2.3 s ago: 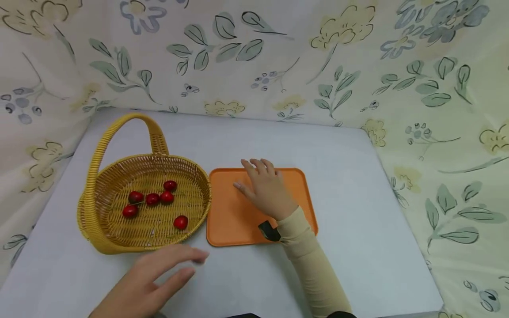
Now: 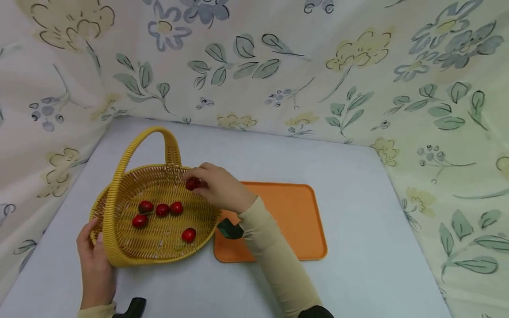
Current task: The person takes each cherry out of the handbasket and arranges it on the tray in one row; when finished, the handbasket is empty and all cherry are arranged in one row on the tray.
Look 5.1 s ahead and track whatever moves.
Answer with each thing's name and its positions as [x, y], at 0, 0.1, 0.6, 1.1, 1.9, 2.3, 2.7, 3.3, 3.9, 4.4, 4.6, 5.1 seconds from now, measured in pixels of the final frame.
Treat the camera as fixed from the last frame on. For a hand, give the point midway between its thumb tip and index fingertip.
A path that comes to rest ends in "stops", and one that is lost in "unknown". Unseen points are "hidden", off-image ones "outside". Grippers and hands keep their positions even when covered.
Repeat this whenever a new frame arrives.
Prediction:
red cherry: [192, 184] [202, 180] [229, 181] [228, 193] [226, 197] [226, 198] hidden hidden [226, 199] stops
right hand: [187, 187] [197, 184] [225, 182] [224, 195] [222, 199] [224, 197] [208, 184] [172, 192] [173, 209] [175, 210] [175, 210] [176, 201]

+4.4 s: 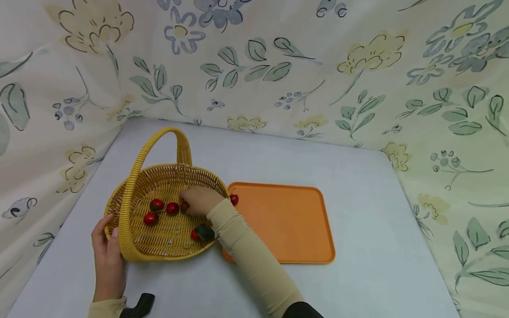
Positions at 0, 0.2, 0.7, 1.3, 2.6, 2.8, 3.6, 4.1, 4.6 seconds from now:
red cherry: [185, 207] [185, 206] [189, 198] [205, 179] [254, 192] [251, 196] [248, 199] stops
right hand: [185, 209] [185, 209] [186, 200] [198, 180] [250, 194] [247, 197] [244, 200] [242, 199] [205, 194]

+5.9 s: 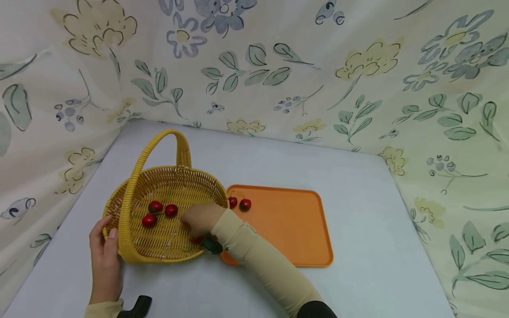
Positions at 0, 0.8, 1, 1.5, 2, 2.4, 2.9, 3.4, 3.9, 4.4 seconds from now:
red cherry: [196, 238] [193, 222] [193, 217] [220, 196] [263, 184] [264, 194] [260, 202] [258, 204] stops
right hand: [189, 237] [190, 234] [187, 223] [215, 197] [258, 186] [261, 195] [256, 205] [253, 207] [253, 207] [244, 197]

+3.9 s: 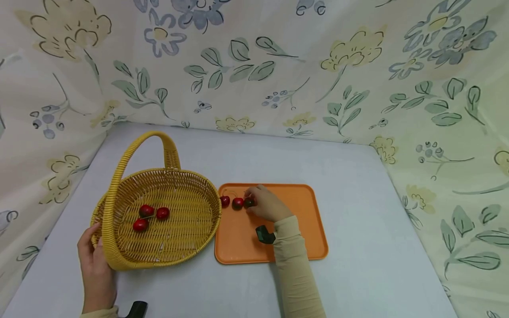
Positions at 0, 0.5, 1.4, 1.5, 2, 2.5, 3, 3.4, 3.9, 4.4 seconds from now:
red cherry: [162, 214] [162, 214] [162, 214] [162, 214] [160, 214] [163, 215] [187, 195] [228, 189] [260, 195] [260, 205]
right hand: [245, 205] [234, 195] [154, 211] [152, 214] [155, 217] [160, 218] [180, 198] [223, 191] [253, 197] [258, 205]

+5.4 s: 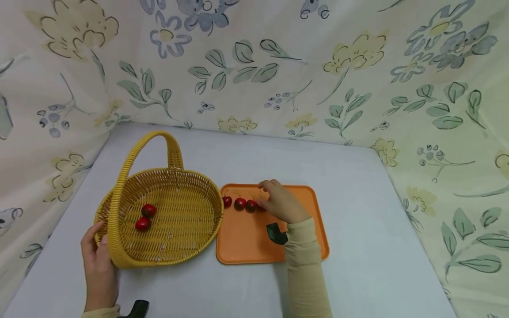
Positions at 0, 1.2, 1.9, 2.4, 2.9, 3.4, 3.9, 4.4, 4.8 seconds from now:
red cherry: [149, 211] [148, 212] [154, 210] [201, 198] [260, 200] [275, 207] stops
right hand: [255, 196] [147, 214] [153, 215] [195, 202] [257, 204] [274, 208] [272, 209] [271, 209] [269, 204]

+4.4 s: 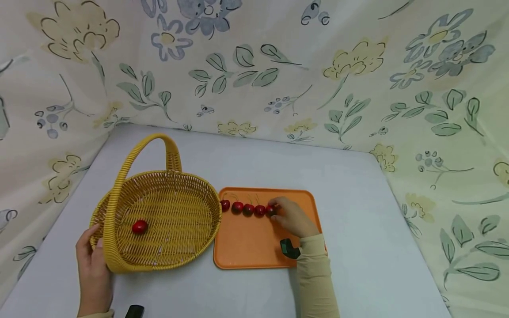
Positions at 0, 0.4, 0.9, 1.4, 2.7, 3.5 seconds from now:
red cherry: [139, 227] [139, 227] [139, 227] [139, 227] [157, 214] [270, 210]
right hand: [270, 212] [268, 208] [212, 204] [144, 227] [154, 222] [253, 213]

